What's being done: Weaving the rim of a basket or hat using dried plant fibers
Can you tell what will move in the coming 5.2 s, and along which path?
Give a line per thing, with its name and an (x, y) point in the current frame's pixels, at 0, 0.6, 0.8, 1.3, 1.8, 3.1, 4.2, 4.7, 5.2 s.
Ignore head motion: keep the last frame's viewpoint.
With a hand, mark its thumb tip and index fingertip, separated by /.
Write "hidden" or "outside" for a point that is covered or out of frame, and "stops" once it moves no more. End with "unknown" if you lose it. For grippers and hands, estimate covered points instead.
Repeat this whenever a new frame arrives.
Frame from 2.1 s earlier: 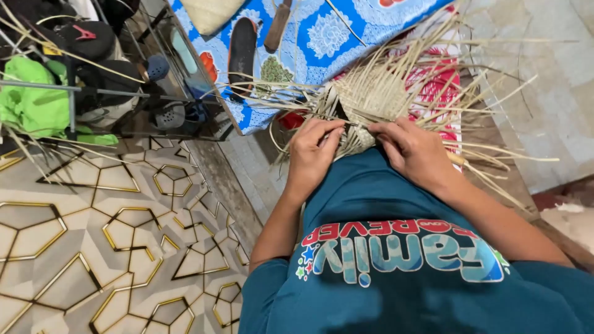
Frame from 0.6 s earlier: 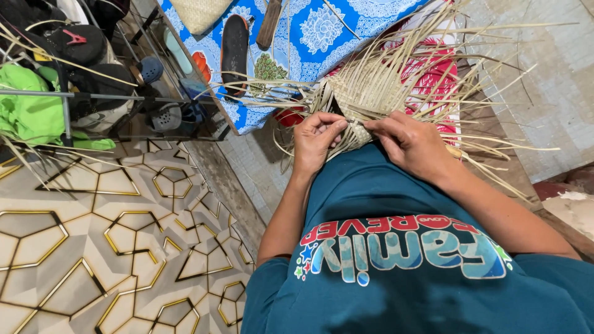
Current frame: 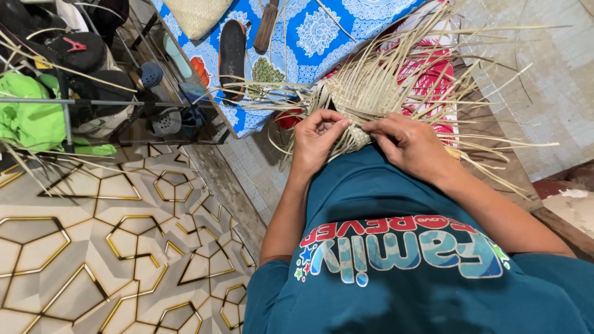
partly woven straw basket: (360, 100) (361, 102) (358, 101) (357, 98) (354, 98) (355, 98) (357, 98) (352, 90) (355, 87)
awl with light wooden handle: (450, 152) hidden hidden hidden (446, 160) hidden (434, 117) (503, 113) (478, 123)
left hand: (348, 120)/(343, 114) (361, 156)/(357, 158) (349, 151)/(333, 133) (357, 117)/(347, 117) (350, 116)/(349, 117) (350, 120)/(345, 130) (347, 118)/(342, 126) (339, 108)/(336, 114) (336, 103)/(328, 99)
right hand: (370, 134)/(362, 129) (373, 134)/(362, 122) (370, 133)/(360, 122) (366, 131)/(358, 117) (379, 138)/(356, 123) (393, 134)/(393, 129) (411, 130)/(416, 132) (470, 131)/(473, 132) (407, 121)/(401, 117)

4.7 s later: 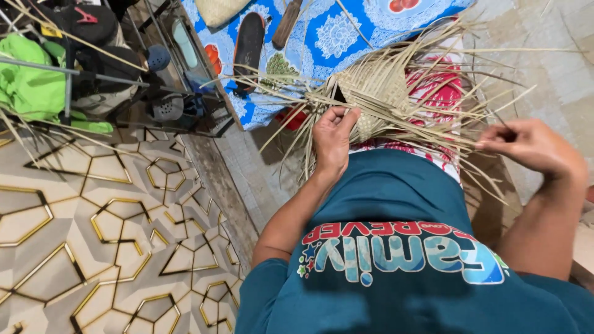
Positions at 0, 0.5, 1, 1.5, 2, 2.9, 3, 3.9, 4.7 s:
awl with light wooden handle: (510, 133) (488, 139) (463, 146) (505, 158) (547, 170) (521, 132) (518, 128) hidden (482, 158)
left hand: (357, 110)/(352, 115) (355, 104)/(347, 100) (364, 108)/(357, 109) (365, 108)/(359, 116) (361, 106)/(351, 124) (343, 105)/(351, 100) (336, 108)/(351, 108) (347, 101)/(358, 107) (360, 119)/(361, 113)
right hand: (477, 147)/(480, 148) (426, 127)/(420, 123) (390, 132)/(393, 124) (395, 131)/(398, 128) (456, 154)/(463, 160) (478, 141)/(492, 150) (491, 127)/(507, 132) (385, 131)/(391, 120) (404, 128)/(387, 116)

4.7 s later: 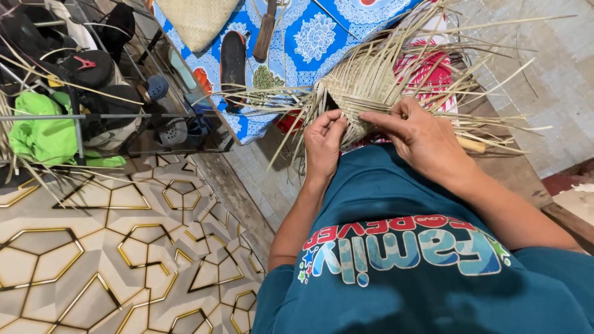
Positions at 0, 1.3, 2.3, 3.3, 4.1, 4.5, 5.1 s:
awl with light wooden handle: (467, 144) (471, 133) (463, 97) (472, 124) (453, 111) (455, 108) (456, 107)
right hand: (385, 124)/(366, 115) (381, 125)/(371, 127) (382, 120)/(365, 121) (388, 126)/(370, 126) (376, 119)/(362, 117) stops

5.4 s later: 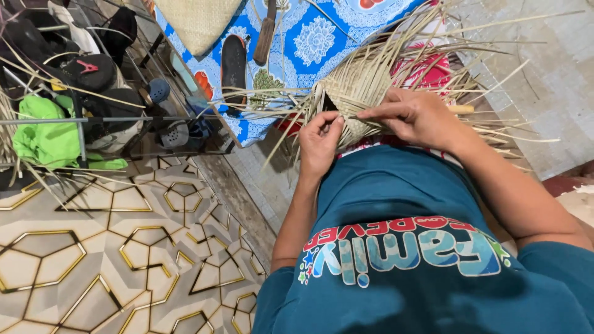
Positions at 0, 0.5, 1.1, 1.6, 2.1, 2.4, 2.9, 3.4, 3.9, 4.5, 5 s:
awl with light wooden handle: (458, 109) (460, 111) (452, 110) (449, 100) (456, 88) (444, 107) (442, 119) (441, 121) (438, 124) (439, 126) (443, 129)
left hand: (339, 121)/(341, 115) (342, 116)/(342, 112) (343, 117)/(344, 117) (343, 118)/(346, 117) (341, 119)/(345, 118) (340, 115)/(344, 114) (341, 116)/(340, 117) (324, 183)/(320, 189) (179, 325)/(200, 304) outside (335, 129)/(336, 123)
right hand: (377, 121)/(364, 116) (382, 117)/(365, 116) (377, 118)/(360, 115) (375, 116)/(363, 114) (378, 113)/(364, 115) (373, 113)/(357, 111) (363, 114)/(356, 111) (364, 108)/(357, 105) (359, 112)/(349, 104) (361, 118)/(350, 111) (363, 121)/(356, 115)

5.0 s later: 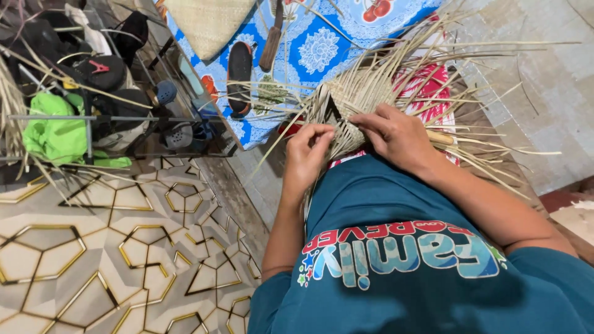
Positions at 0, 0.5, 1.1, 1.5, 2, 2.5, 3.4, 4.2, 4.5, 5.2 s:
awl with light wooden handle: (438, 137) (436, 137) (436, 130) (430, 127) (429, 129) (428, 127) (394, 128) hidden hidden hidden
left hand: (334, 134)/(335, 127) (331, 128)/(334, 123) (331, 139)/(325, 123) (342, 136)/(334, 125) (344, 145)/(348, 139) (351, 138)/(347, 136) (337, 136)/(339, 135) (329, 119)/(332, 111) (284, 31)/(278, 18) (284, 47)/(285, 37)
right hand: (361, 127)/(355, 122) (360, 127)/(354, 123) (362, 123)/(357, 117) (355, 137)/(357, 123) (350, 143)/(355, 135) (350, 137)/(352, 133) (408, 92)/(401, 85) (372, 115)/(368, 112) (377, 118)/(372, 115) (364, 120)/(361, 118)

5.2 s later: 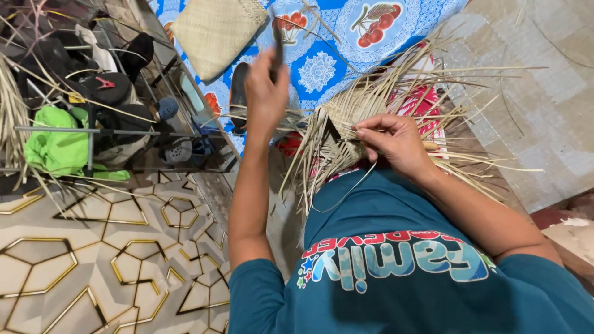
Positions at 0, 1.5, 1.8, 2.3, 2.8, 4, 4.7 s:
wooden-handled knife: (277, 51) (280, 38) (284, 41) (284, 44) (274, 70) stops
left hand: (285, 66)/(286, 56) (290, 34)/(287, 54) (291, 44)/(286, 34) (288, 47)/(284, 37) (343, 147)/(342, 138) (345, 154)/(345, 149) (348, 154)/(349, 149)
right hand: (359, 133)/(356, 131) (365, 137)/(365, 136) (374, 148)/(374, 145) (367, 135)/(366, 129) (342, 145)/(342, 138) (350, 155)/(352, 148) (352, 154)/(355, 149)

